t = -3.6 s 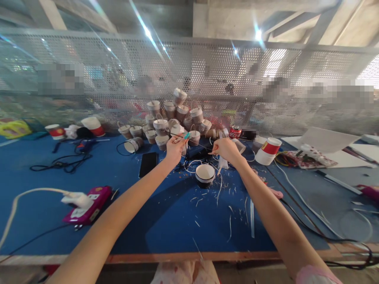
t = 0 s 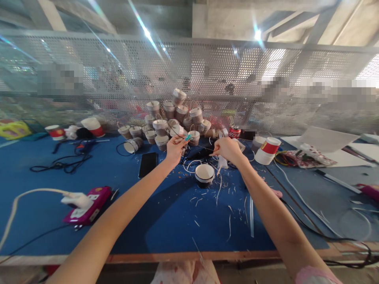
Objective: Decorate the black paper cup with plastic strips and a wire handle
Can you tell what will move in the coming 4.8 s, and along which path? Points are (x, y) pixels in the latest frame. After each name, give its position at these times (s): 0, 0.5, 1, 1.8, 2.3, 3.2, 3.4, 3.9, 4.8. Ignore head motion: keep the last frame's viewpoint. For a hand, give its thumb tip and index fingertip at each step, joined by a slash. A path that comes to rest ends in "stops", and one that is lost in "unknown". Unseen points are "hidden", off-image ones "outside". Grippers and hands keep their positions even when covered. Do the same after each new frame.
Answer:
teal thread snips: (187, 139) (189, 140) (189, 141) (191, 142) (193, 144) (193, 146) (192, 144) stops
left hand: (189, 139)/(183, 137) (191, 139)/(184, 138) (191, 141)/(185, 139) (193, 143)/(187, 140) (195, 145)/(190, 141) (194, 146)/(190, 142) stops
right hand: (213, 154)/(216, 153) (212, 155)/(213, 154) (214, 150)/(216, 151) (211, 152)/(213, 151) (207, 153)/(211, 154) (211, 152)/(215, 152) (208, 154)/(213, 153) (207, 154)/(211, 153) (205, 156)/(206, 158)

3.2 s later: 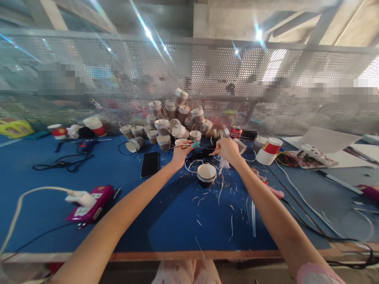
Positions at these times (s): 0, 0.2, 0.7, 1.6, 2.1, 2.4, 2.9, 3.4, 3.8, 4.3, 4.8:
thin black plastic strip: (191, 146) (192, 145) (193, 145) (193, 145) (193, 145) (193, 145) (193, 144) (192, 144) (194, 145) (196, 144) (191, 137)
right hand: (213, 152)/(217, 152) (210, 153)/(215, 153) (209, 154)/(213, 152) (206, 156)/(208, 157) (208, 148)/(212, 150) (206, 156)/(206, 157) (207, 150)/(211, 152) (208, 155)/(207, 158) (207, 153)/(212, 154) (209, 148)/(210, 151) (209, 147)/(208, 151)

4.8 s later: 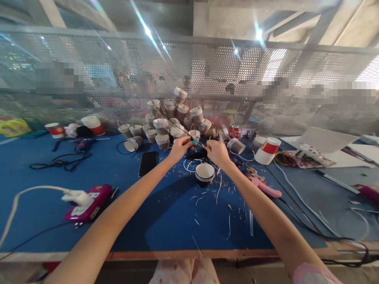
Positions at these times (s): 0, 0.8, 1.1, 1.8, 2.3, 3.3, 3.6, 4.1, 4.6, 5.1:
teal thread snips: (195, 142) (186, 134) (180, 132) (186, 136) (193, 134) hidden hidden hidden (178, 167) (199, 147)
thin black plastic strip: (189, 136) (185, 132) (186, 134) (189, 135) (185, 129) (194, 134) (196, 132) (204, 122) (216, 130) (200, 140)
left hand: (197, 142)/(196, 138) (188, 135)/(191, 135) (184, 132)/(183, 134) (189, 130)/(189, 140) (195, 135)/(196, 141) (206, 139)/(205, 144) (202, 140)/(200, 143) (200, 148)/(200, 149) (177, 167)/(176, 165) (198, 146)/(201, 137)
right hand: (207, 147)/(207, 151) (199, 145)/(204, 151) (198, 142)/(201, 149) (199, 138)/(203, 145) (196, 143)/(198, 150) (198, 135)/(206, 145) (200, 133)/(200, 141) (209, 128)/(206, 134) (215, 129)/(213, 134) (201, 139)/(199, 143)

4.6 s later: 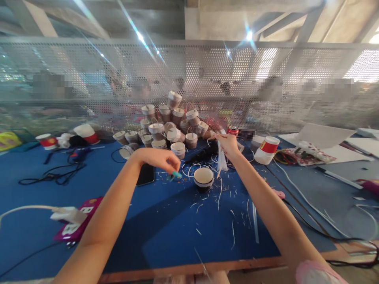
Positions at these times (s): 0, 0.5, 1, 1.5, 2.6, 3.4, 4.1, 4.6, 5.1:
teal thread snips: (176, 175) (197, 152) (192, 142) (198, 146) (193, 145) (194, 150) (191, 143) (189, 145) (187, 142)
thin black plastic strip: (213, 133) (197, 144) (180, 141) (184, 144) (178, 141) (177, 141) (178, 140) (184, 142) (186, 143)
left hand: (175, 175)/(174, 173) (196, 151)/(198, 141) (195, 144)/(194, 146) (200, 147)/(198, 148) (195, 145)/(193, 145) (195, 149)/(193, 148) (192, 144)/(189, 146) (193, 146)/(189, 149) (191, 141)/(193, 144)
right hand: (213, 132)/(211, 137) (198, 144)/(197, 147) (191, 150)/(194, 154) (191, 151)/(193, 154) (206, 153)/(204, 155) (202, 162)/(205, 164) (204, 153)/(208, 154) (199, 157)/(203, 160) (202, 151)/(203, 156)

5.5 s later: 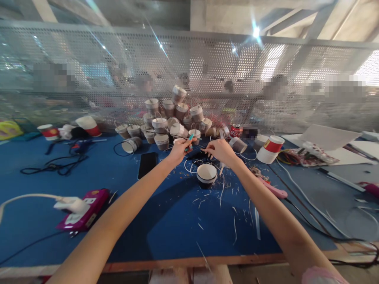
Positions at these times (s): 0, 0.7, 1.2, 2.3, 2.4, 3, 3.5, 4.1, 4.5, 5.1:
teal thread snips: (191, 139) (192, 153) hidden (192, 153) stops
thin black plastic strip: (191, 142) (194, 156) hidden (196, 157) stops
pink hot glue gun: (267, 185) (256, 176) (216, 151) (207, 156) (207, 156) (207, 156) (208, 157) (206, 156) (210, 156) (212, 155)
left hand: (195, 138)/(195, 140) (196, 150)/(197, 150) unknown
right hand: (204, 149)/(206, 153) (259, 181)/(260, 175) (216, 156)/(216, 157) (209, 162)/(208, 164) (209, 163)/(209, 165) (210, 163)/(214, 168) (212, 164)/(218, 168) (209, 163)/(215, 168) (212, 163)/(218, 167) (213, 162)/(218, 167)

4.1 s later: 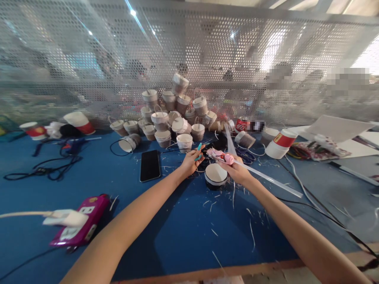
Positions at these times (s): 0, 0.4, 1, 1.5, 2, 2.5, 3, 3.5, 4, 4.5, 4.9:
teal thread snips: (199, 151) (198, 151) (198, 151) (197, 149) (201, 147) (199, 146) (202, 146) (198, 143) (196, 140) (199, 138) (199, 133)
thin black plastic strip: (203, 155) (202, 154) (202, 154) (202, 153) (205, 152) (204, 151) (206, 152) (199, 149) (196, 144) (197, 140) (188, 130)
pink hot glue gun: (223, 157) (227, 157) (229, 156) (224, 156) (225, 157) (228, 156) (226, 155) (237, 151) (263, 175) (276, 177) (276, 177)
left hand: (203, 149)/(204, 147) (202, 149)/(202, 147) (203, 148)/(202, 147) (201, 148)/(200, 141) (204, 146)/(206, 140) (202, 144)/(202, 137) (206, 143)/(205, 139) (203, 140)/(203, 137) (201, 137)/(203, 135) (203, 138)/(205, 138) (203, 134)/(203, 138)
right hand: (219, 162)/(226, 167) (223, 162)/(229, 166) (224, 161)/(229, 165) (221, 162)/(227, 165) (223, 162)/(229, 166) (224, 160)/(229, 164) (222, 161)/(228, 166) (234, 157)/(234, 158) (254, 170)/(258, 164) (215, 151)/(217, 153) (216, 147)/(218, 149)

